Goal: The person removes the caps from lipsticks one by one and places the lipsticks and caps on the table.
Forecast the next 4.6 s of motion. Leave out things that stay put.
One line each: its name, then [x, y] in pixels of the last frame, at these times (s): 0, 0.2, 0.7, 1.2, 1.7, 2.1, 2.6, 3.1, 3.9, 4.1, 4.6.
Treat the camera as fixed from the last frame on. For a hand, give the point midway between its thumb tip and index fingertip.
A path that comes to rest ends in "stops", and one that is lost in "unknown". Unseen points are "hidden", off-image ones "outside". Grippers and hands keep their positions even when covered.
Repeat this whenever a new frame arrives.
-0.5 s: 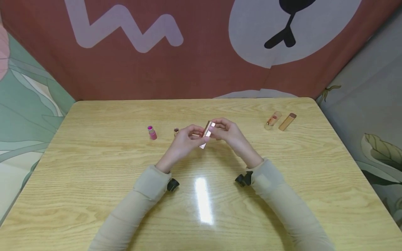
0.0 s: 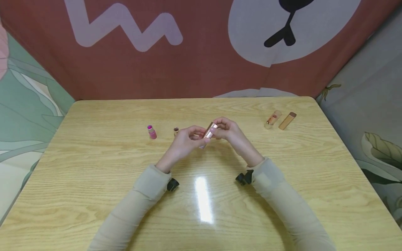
red lipstick in square gold base: [205, 138] [205, 138] [205, 140] [201, 136] [192, 129] [183, 125] [173, 123] [158, 124] [138, 126] [133, 125] [131, 127]
square gold lipstick cap: [211, 129] [212, 128] [218, 122] [222, 120] [225, 118] [226, 118] [231, 118] [234, 120] [238, 123] [239, 123] [239, 126]
left hand: [210, 136] [210, 136] [210, 139] [205, 133] [196, 126] [186, 122] [176, 122] [161, 122] [140, 123] [135, 124] [133, 126]
right hand: [213, 127] [213, 126] [218, 119] [222, 116] [225, 117] [226, 117] [231, 118] [235, 119] [240, 121] stops

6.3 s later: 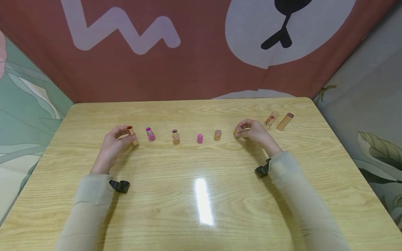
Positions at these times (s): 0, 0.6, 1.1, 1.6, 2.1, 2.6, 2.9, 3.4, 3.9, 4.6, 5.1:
right hand: [239, 131] [240, 131] [240, 132] [240, 131] [249, 122] [265, 114] [274, 113] [281, 112] [279, 115] [277, 114] [275, 114]

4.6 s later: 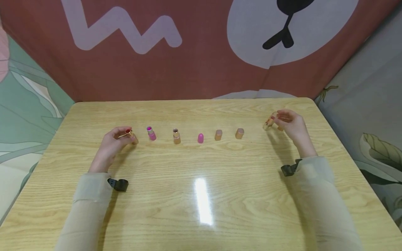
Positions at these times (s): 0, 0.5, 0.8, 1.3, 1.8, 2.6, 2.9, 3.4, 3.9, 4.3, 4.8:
pink-red lipstick in shiny metal base: [269, 123] [269, 123] [270, 123] [269, 123] [267, 125] [267, 125] [266, 126] [266, 120] [255, 115] [235, 121] [218, 131]
clear pink lipstick cap: [274, 116] [274, 117] [275, 117] [274, 117] [272, 119] [272, 120] [272, 119] [274, 113] [264, 108] [244, 113] [225, 121]
left hand: [134, 132] [132, 131] [131, 130] [131, 129] [128, 128] [124, 123] [122, 120] [131, 118] [155, 121] [174, 128] [191, 135]
right hand: [278, 114] [276, 114] [277, 114] [275, 115] [271, 119] [270, 121] [270, 120] [273, 114] [263, 109] [243, 115] [224, 123]

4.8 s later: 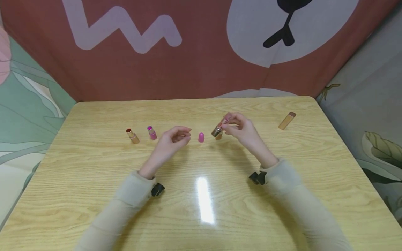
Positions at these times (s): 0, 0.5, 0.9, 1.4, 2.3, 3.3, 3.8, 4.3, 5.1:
pink-red lipstick in shiny metal base: [218, 130] [206, 137] [202, 137] [201, 138] [201, 139] [186, 130] [175, 128] [165, 126] [140, 122]
clear pink lipstick cap: [225, 120] [210, 130] [206, 130] [208, 129] [214, 124] [229, 121] [236, 119] [243, 120] [250, 122]
left hand: [192, 134] [203, 138] [204, 139] [203, 141] [202, 143] [188, 135] [178, 129] [167, 126] [145, 122]
right hand: [225, 122] [212, 129] [207, 131] [208, 133] [215, 125] [231, 118] [239, 116] [244, 120] [252, 120]

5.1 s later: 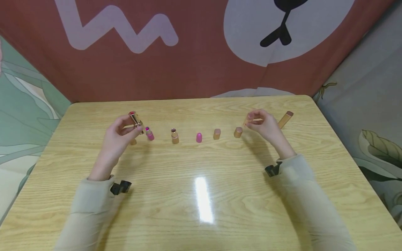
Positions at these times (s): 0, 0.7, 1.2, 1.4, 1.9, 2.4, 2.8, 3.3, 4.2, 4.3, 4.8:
pink-red lipstick in shiny metal base: [136, 123] [111, 123] [110, 129] [111, 131] [114, 134] [118, 137] stops
clear pink lipstick cap: [247, 121] [251, 126] [251, 130] stops
left hand: [142, 123] [116, 123] [113, 130] [113, 132] [119, 135] [122, 136] stops
right hand: [250, 119] [253, 125] [254, 128] [254, 129] [254, 130] [254, 131] [254, 132] [254, 131] [268, 116] [270, 113] [287, 105]

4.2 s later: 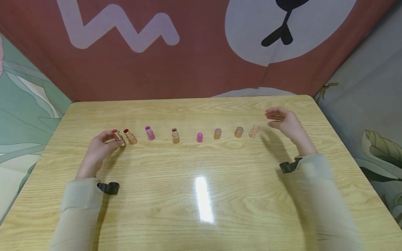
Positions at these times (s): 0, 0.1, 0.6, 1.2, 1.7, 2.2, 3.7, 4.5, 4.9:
left hand: [122, 136] [122, 136] [123, 137] [123, 138] [123, 138] [123, 139] [116, 132] [113, 123] [119, 122]
right hand: [269, 116] [271, 113] [288, 105] [296, 110] [294, 113] [292, 115] [290, 116] [291, 115] [294, 111]

